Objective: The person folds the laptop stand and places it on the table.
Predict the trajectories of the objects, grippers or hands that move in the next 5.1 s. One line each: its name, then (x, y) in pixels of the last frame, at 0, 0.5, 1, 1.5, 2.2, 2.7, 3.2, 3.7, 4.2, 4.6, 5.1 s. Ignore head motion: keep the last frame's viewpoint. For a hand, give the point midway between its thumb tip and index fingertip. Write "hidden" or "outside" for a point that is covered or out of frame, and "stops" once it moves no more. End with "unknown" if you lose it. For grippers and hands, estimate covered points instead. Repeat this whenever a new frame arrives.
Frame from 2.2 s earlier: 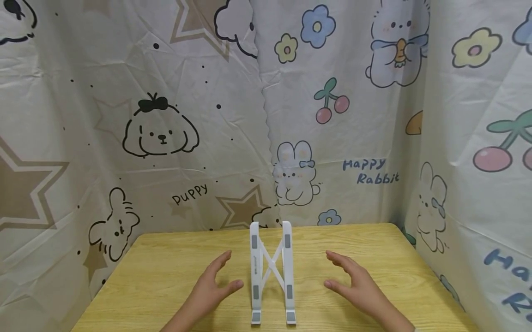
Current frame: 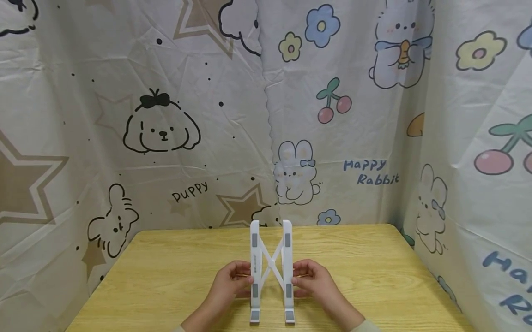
white folding laptop stand: (272, 267) (272, 267) (271, 267) (271, 268) (271, 267) (271, 268) (271, 267) (277, 269) (283, 270) (283, 269) (289, 273)
left hand: (254, 269) (255, 269) (257, 267) (262, 266) (264, 267) (264, 281) (264, 294) (265, 291) (270, 296) (275, 303) (270, 299)
right hand: (290, 269) (289, 269) (285, 269) (279, 269) (277, 268) (288, 241) (276, 220) (282, 225) (288, 225) (289, 226) (300, 232)

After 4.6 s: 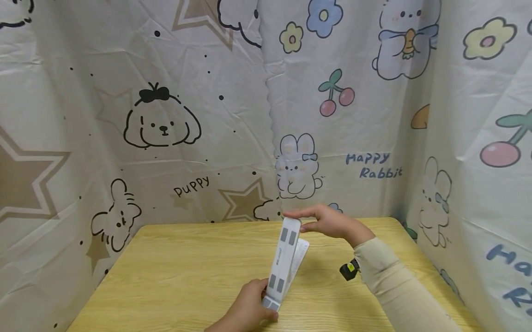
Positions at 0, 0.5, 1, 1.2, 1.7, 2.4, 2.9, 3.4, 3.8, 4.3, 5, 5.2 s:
left hand: (277, 297) (272, 293) (267, 287) (266, 287) (265, 281) (262, 274) (285, 239) (307, 233) stops
right hand: (291, 221) (302, 227) (305, 231) (305, 231) (306, 235) (303, 232) (316, 243) (323, 268) (326, 275) (326, 282) stops

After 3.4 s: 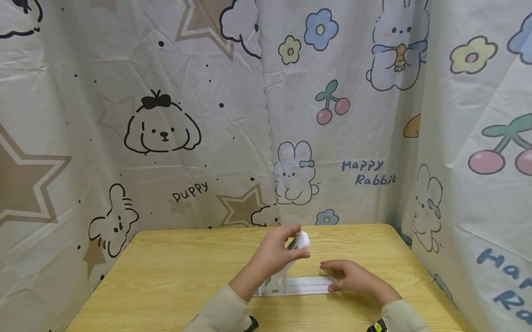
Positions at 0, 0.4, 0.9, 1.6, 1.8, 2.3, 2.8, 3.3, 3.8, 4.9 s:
left hand: (304, 237) (306, 238) (305, 236) (303, 236) (303, 236) (299, 237) (296, 238) (292, 239) (287, 237) (280, 235)
right hand: (320, 273) (323, 279) (323, 287) (326, 289) (325, 287) (320, 296) (316, 296) (308, 299) (296, 301) (293, 280)

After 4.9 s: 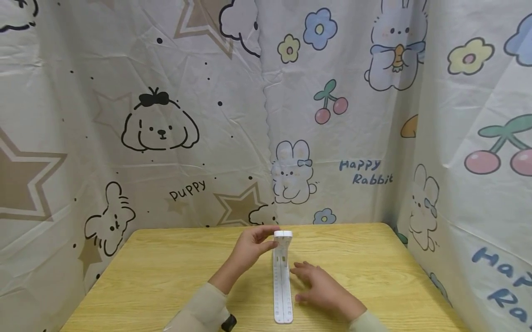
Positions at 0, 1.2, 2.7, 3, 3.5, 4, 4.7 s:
left hand: (278, 234) (276, 259) (276, 268) (276, 263) (274, 256) (276, 250) (277, 256)
right hand: (291, 279) (285, 260) (285, 263) (284, 260) (284, 253) (283, 249) (285, 254)

